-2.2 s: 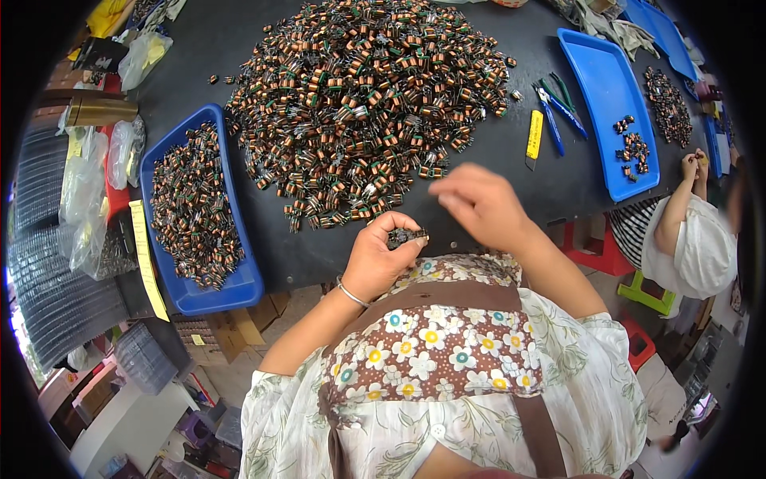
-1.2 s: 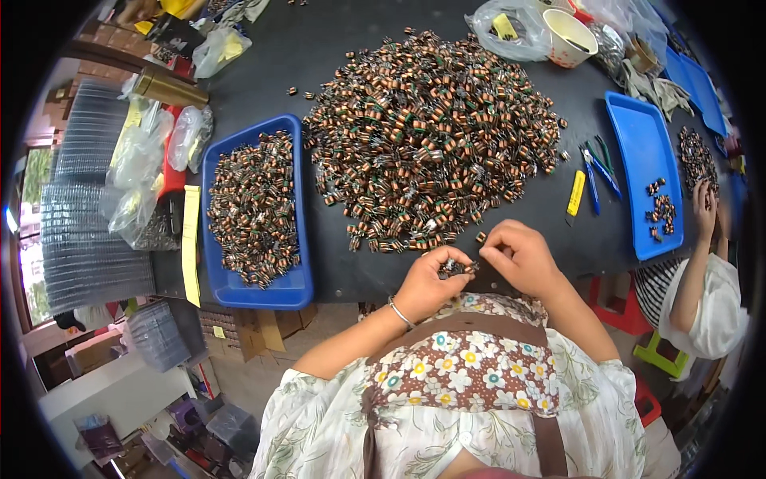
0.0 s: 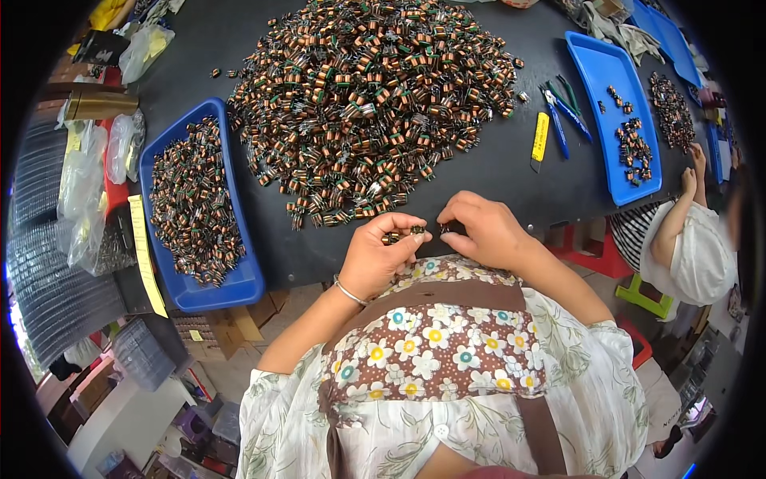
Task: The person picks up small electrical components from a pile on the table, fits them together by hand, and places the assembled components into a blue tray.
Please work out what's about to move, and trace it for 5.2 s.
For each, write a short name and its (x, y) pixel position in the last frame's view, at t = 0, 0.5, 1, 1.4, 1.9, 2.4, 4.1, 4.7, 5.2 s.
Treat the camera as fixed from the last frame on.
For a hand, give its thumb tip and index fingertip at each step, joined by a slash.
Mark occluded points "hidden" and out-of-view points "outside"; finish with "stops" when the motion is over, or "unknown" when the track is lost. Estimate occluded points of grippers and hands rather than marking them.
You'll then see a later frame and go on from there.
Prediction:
bunch of copper coil components: (401, 235) (416, 241) (410, 239) (412, 233) (407, 237) (408, 243) (405, 261) (394, 241) (392, 241)
left hand: (419, 236)/(422, 226) (437, 245)/(435, 235) (431, 241)/(425, 235) (433, 234)/(426, 222) (426, 237)/(421, 228) (423, 242)/(426, 231) (413, 227)/(424, 239) (413, 239)/(411, 233) (409, 238)/(406, 230)
right hand: (451, 238)/(449, 221) (445, 236)/(450, 233) (462, 173)/(466, 164) (447, 231)/(443, 221) (449, 188)/(441, 178) (446, 225)/(441, 217) (438, 223)/(437, 213) (427, 237)/(427, 228) (429, 232)/(431, 224)

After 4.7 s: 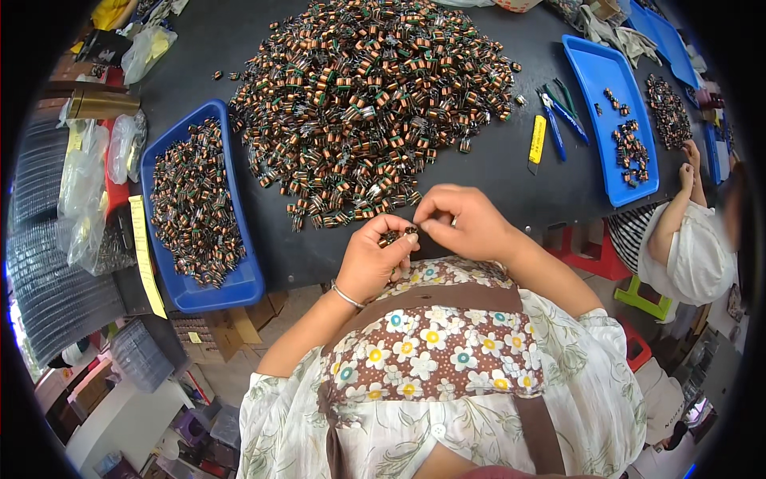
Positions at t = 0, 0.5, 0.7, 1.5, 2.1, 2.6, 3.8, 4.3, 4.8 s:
bunch of copper coil components: (395, 238) (393, 239) (399, 237) (387, 261) (390, 249) (389, 235) (253, 245) hidden hidden
left hand: (413, 236)/(411, 231) (409, 235)/(406, 228) (417, 239)/(413, 228) (394, 230)/(401, 243) (403, 228)/(402, 220) (404, 232)/(400, 225) (248, 222)/(247, 206) (208, 220)/(202, 206) (293, 232)/(294, 220)
right hand: (427, 234)/(427, 225) (429, 229)/(431, 222) (427, 231)/(425, 227) (425, 208)/(433, 203) (423, 218)/(419, 215) (429, 207)/(426, 196) (403, 212)/(393, 204) (421, 214)/(415, 202) (428, 218)/(420, 208)

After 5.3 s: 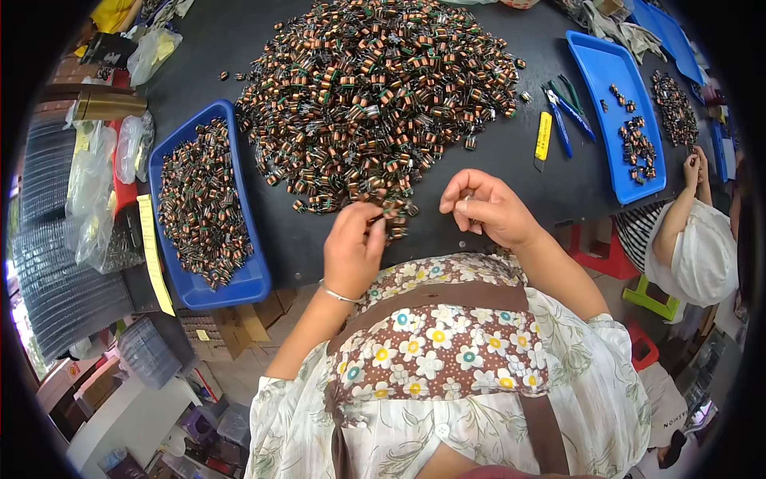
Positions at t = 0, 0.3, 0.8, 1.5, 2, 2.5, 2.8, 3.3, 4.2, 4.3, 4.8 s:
bunch of copper coil components: hidden hidden (432, 220) (442, 229) (432, 230) (432, 230) (430, 229) (429, 226) (417, 232) (417, 232) (412, 263)
left hand: (380, 222)/(376, 213) (450, 193)/(451, 185) (431, 220)/(433, 210) (451, 230)/(448, 223) (448, 232)/(446, 224) (450, 232)/(446, 222) (449, 232)/(444, 223) (444, 228)/(440, 219) (436, 237)/(431, 228) (435, 239)/(430, 229) (420, 237)/(425, 255)
right hand: (457, 201)/(453, 200) (486, 191)/(484, 188) (479, 213)/(484, 202) (472, 227)/(474, 222) (475, 217)/(485, 209) (479, 192)/(473, 180) (481, 201)/(477, 190) (462, 216)/(457, 204) (461, 235)/(462, 218) (462, 234)/(463, 216) (452, 235)/(446, 222)

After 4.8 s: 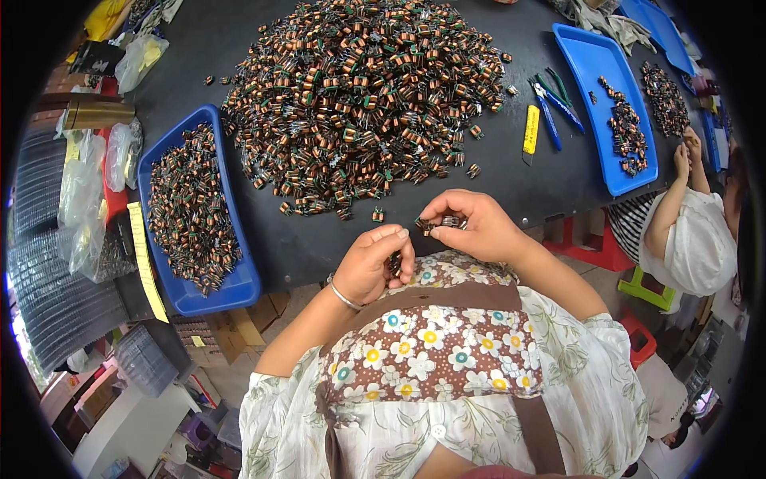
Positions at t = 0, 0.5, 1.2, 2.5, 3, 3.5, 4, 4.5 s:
bunch of copper coil components: (394, 262) (389, 260) (403, 238) (405, 238) (401, 242) (396, 250) (380, 239) (377, 217)
left hand: (402, 235)/(407, 253) (396, 230)/(407, 238) (418, 237)/(415, 232) (421, 242)/(417, 234) (419, 246)/(411, 239) (407, 244)/(410, 236) (388, 212)/(395, 212) (399, 218)/(397, 215)
right hand: (435, 233)/(428, 219) (427, 231)/(421, 218) (466, 191)/(469, 181) (433, 222)/(437, 218) (452, 201)/(453, 189) (429, 224)/(423, 207) (430, 224)/(425, 206) (410, 214)/(418, 210)

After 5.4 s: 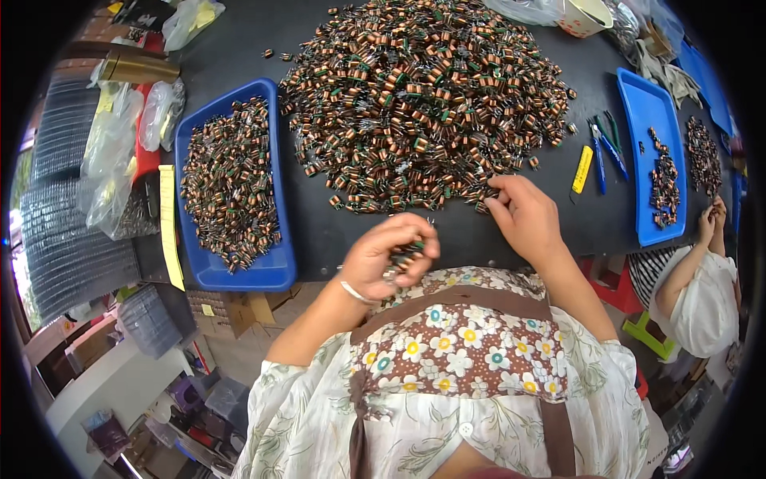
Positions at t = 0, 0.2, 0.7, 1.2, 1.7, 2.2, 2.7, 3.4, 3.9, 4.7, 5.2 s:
bunch of copper coil components: (405, 256) (288, 233) hidden hidden hidden hidden hidden hidden hidden hidden hidden
small copper coil component: hidden hidden hidden hidden hidden (533, 194) (533, 194) (533, 194) (533, 194) (508, 245) hidden
left hand: (408, 226)/(423, 232) (272, 209)/(289, 203) (372, 231)/(372, 220) (457, 245)/(456, 237) (476, 252)/(477, 241) (478, 249)/(477, 240) (474, 249)/(470, 238) (467, 246)/(464, 238) (466, 262)/(461, 243) (486, 250)/(485, 240) (489, 251)/(487, 245)
right hand: (497, 198)/(498, 186) (493, 210)/(500, 194) (510, 216)/(516, 203) (511, 235)/(509, 217) (512, 208)/(515, 197) (495, 249)/(494, 241) (496, 247)/(495, 239) (491, 232)/(497, 230) (537, 204)/(540, 199) (511, 250)/(508, 235) (512, 250)/(511, 241)

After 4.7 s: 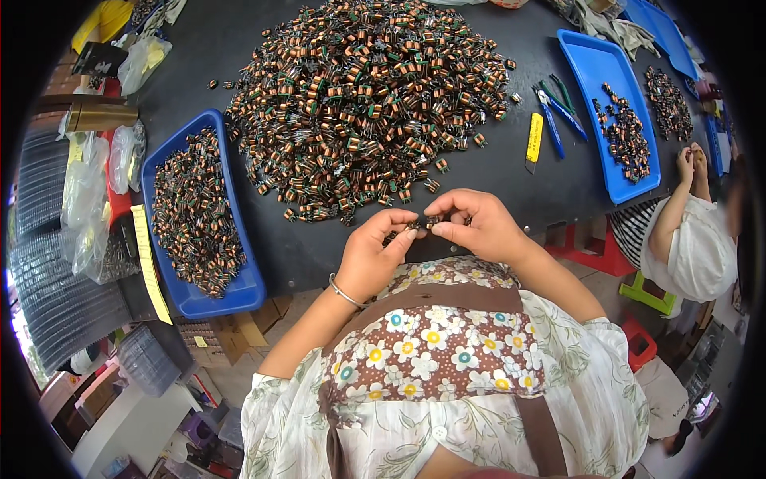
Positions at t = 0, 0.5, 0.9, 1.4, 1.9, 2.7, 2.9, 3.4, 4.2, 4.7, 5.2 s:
bunch of copper coil components: (401, 231) (398, 233) (394, 232) (403, 235) (394, 228) (391, 233) (390, 237) (387, 243) (375, 252) (378, 235) (377, 236)
left hand: (412, 231)/(411, 222) (413, 231)/(412, 227) (409, 229)/(407, 223) (419, 237)/(419, 224) (412, 230)/(409, 221) (407, 231)/(401, 226) (403, 233)/(400, 231) (403, 234)/(404, 232) (382, 226)/(392, 216) (392, 233)/(394, 221) (394, 237)/(393, 225)
right hand: (437, 227)/(432, 213) (435, 226)/(432, 217) (431, 197)/(437, 179) (428, 221)/(435, 217) (433, 214)/(432, 198) (419, 189)/(420, 179) (423, 201)/(421, 190) (413, 241)/(419, 230) (418, 210)/(416, 202) (408, 223)/(408, 216) (404, 227)/(402, 220)

